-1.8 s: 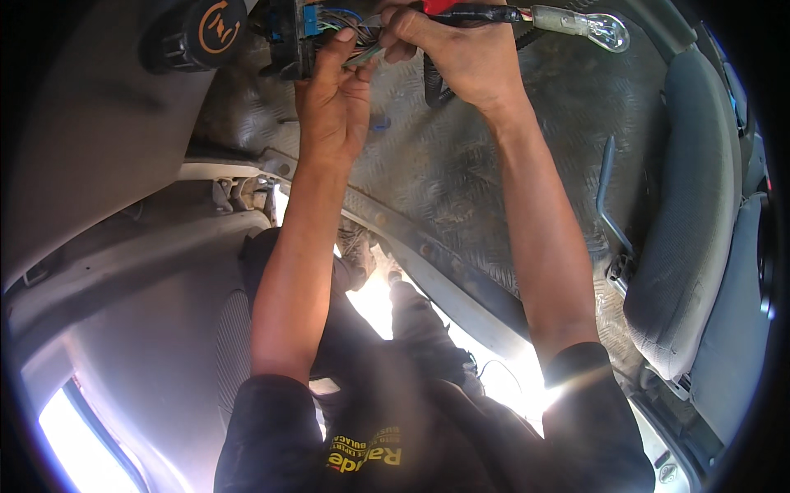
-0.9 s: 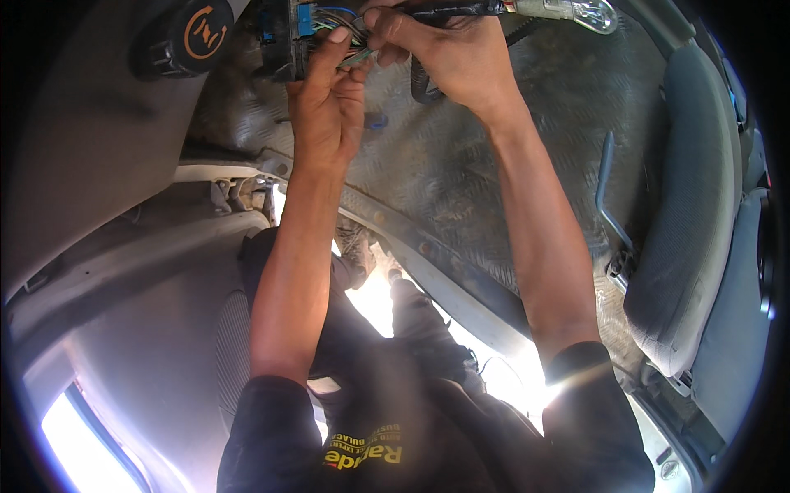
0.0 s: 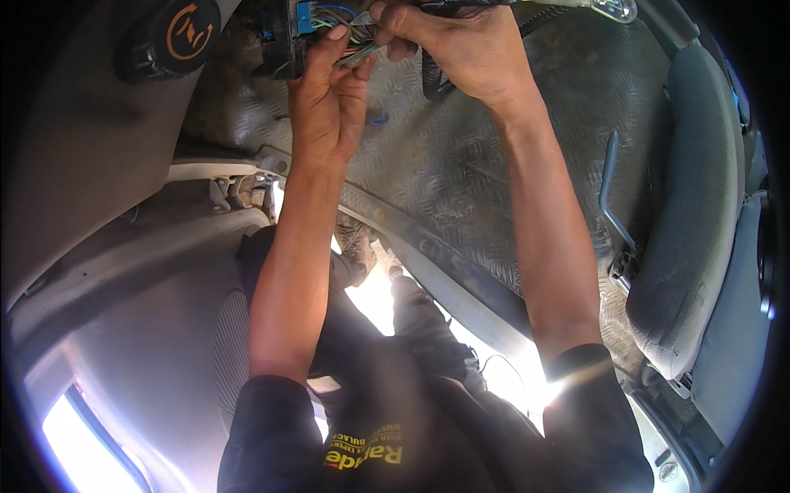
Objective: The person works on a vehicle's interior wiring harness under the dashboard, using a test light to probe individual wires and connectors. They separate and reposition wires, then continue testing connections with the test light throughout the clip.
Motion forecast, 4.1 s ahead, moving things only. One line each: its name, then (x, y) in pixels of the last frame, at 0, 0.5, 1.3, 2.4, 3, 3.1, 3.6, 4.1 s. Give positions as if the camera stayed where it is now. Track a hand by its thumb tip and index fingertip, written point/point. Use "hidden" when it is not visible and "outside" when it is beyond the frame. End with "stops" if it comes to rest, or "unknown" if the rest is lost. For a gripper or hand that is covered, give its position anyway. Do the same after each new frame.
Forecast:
test light with bulb and red-taped black handle: (491, 2) outside outside outside outside outside outside (464, 52)
left hand: (337, 36)/(330, 22) (337, 40)/(332, 24) (324, 44)/(339, 26) (326, 48)/(331, 31) (326, 56)/(325, 36) (315, 57)/(324, 43) (319, 48)/(330, 28) (328, 38)/(331, 29)
right hand: (384, 16)/(383, 8) (385, 12)/(385, 6) (380, 16)/(388, 11) (378, 17)/(381, 12) (376, 31)/(378, 18) (363, 23)/outside (378, 13)/(368, 5) (349, 46)/(354, 28)

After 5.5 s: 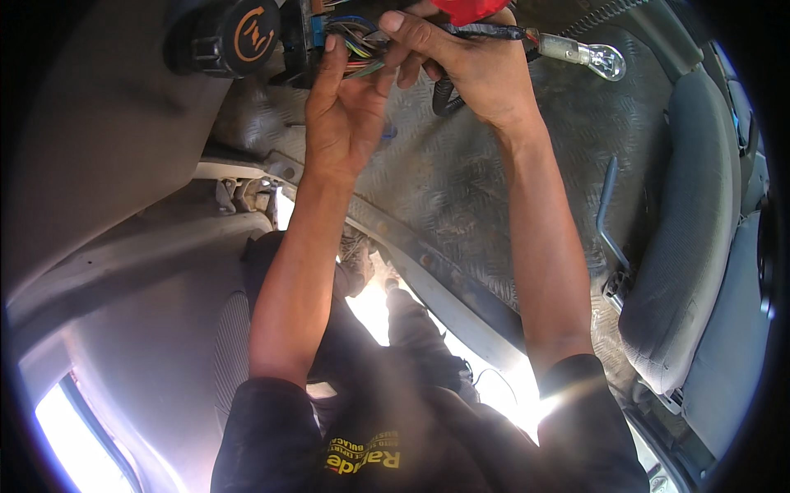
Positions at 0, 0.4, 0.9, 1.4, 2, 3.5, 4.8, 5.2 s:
test light with bulb and red-taped black handle: (500, 32) (491, 45) (502, 15) (495, 13) (496, 14) (493, 6) stops
right hand: (391, 16)/(400, 31) (384, 38)/(384, 34) (390, 21)/(396, 10) (390, 23)/(398, 19) (385, 26)/(391, 27) (382, 35)/(391, 23) (376, 15)/(383, 4) (389, 27)/(397, 18)

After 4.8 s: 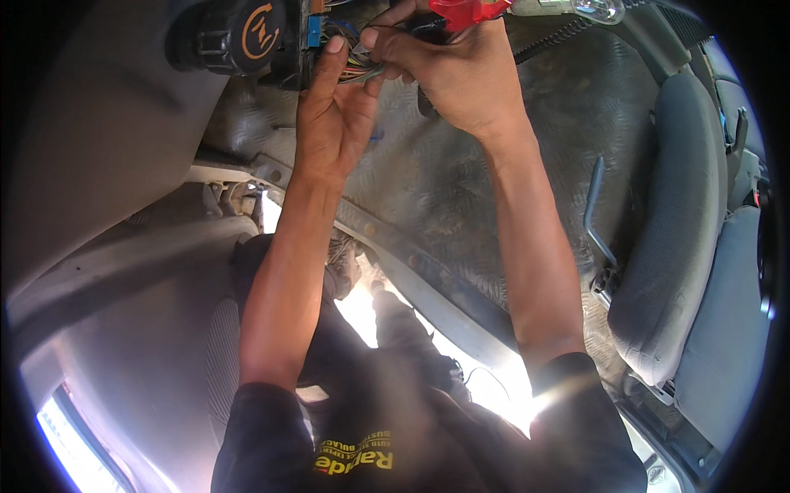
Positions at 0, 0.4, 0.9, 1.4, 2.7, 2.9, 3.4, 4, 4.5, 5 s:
test light with bulb and red-taped black handle: (484, 10) (489, 11) (488, 13) (484, 8) (486, 12) (485, 12) (486, 12) (486, 13) (465, 40) (464, 44)
left hand: (329, 47)/(343, 18) (322, 47)/(339, 20) (324, 47)/(346, 18) (329, 51)/(338, 22) (325, 50)/(327, 18) (326, 48)/(330, 15) (321, 49)/(338, 25) (321, 50)/(320, 7) (317, 51)/(335, 26) (322, 51)/(334, 27)
right hand: (370, 17)/(378, 6) (382, 30)/(391, 21) (383, 25)/(395, 10) (380, 33)/(389, 7) (383, 26)/(389, 20) (382, 28)/(385, 23) (380, 27)/(382, 18) (374, 32)/(380, 27) (367, 48)/(375, 40) (363, 55)/(375, 45)

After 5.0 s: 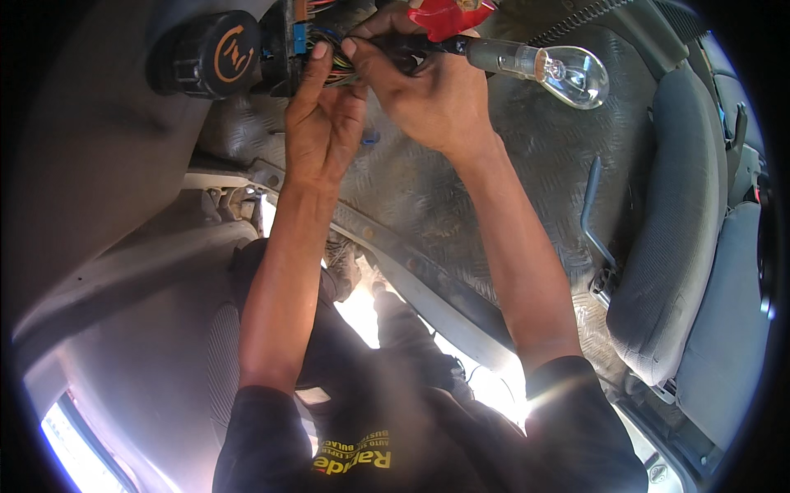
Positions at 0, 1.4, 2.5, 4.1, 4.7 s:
test light with bulb and red-taped black handle: (457, 46) (489, 36) (471, 57) (481, 24) (477, 17)
left hand: (315, 57)/(327, 31) (317, 52)/(325, 31) (330, 50)/(330, 30) (328, 57)/(332, 38) (326, 56)/(325, 34)
right hand: (355, 60)/(368, 50) (382, 32)/(384, 36) (367, 28)/(373, 35) (365, 30)/(368, 33) (358, 26)/(364, 24)

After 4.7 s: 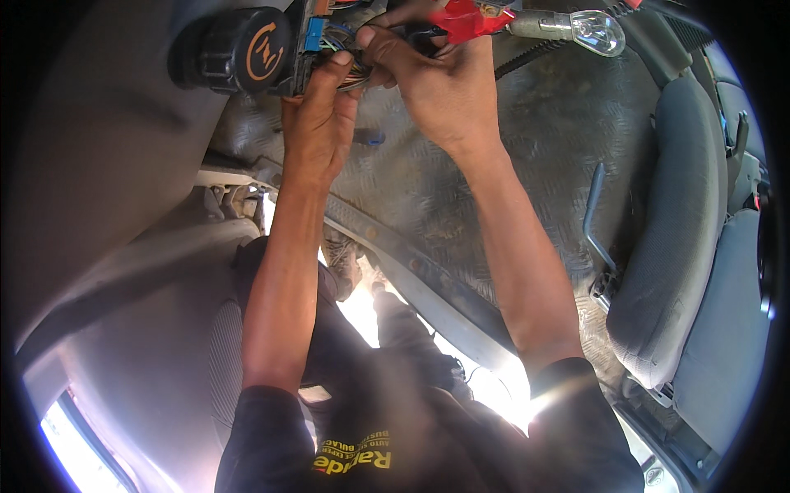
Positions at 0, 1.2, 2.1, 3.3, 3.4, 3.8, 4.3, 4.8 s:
test light with bulb and red-taped black handle: (488, 23) (496, 23) (489, 31) (478, 36) (471, 42) (482, 28) (483, 25) (492, 31)
right hand: (369, 28)/(375, 27) (380, 27)/(380, 28) (374, 33)/(380, 33) (358, 43)/(370, 34) (358, 49)/(370, 39) (368, 30)/(383, 32) (369, 32)/(380, 36) (377, 32)/(383, 40)

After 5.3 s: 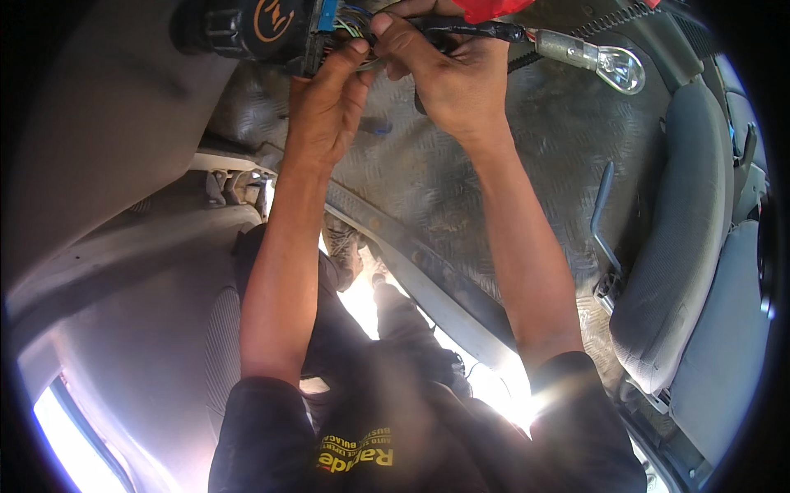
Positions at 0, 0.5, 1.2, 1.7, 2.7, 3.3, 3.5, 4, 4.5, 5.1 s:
test light with bulb and red-taped black handle: (500, 31) (501, 35) (502, 42) (499, 44) (501, 3) (495, 10) (485, 9) (493, 12) (498, 10) (491, 30)
left hand: (354, 46)/(356, 29) (352, 46)/(357, 29) (353, 45)/(354, 28) (355, 45)/(354, 28) (305, 34)/(337, 11) (307, 30)/(341, 6) (326, 19)/outside (328, 37)/(342, 22) (337, 39)/(343, 23) (329, 37)/(343, 21)
right hand: (382, 21)/(385, 30) (385, 26)/(388, 29) (388, 25)/(391, 22) (382, 30)/(384, 31) (378, 7)/outside (376, 7)/(387, 3) (381, 17)/(395, 12) (382, 8)/(389, 3) (385, 14)/(390, 3) (379, 20)/(382, 10)

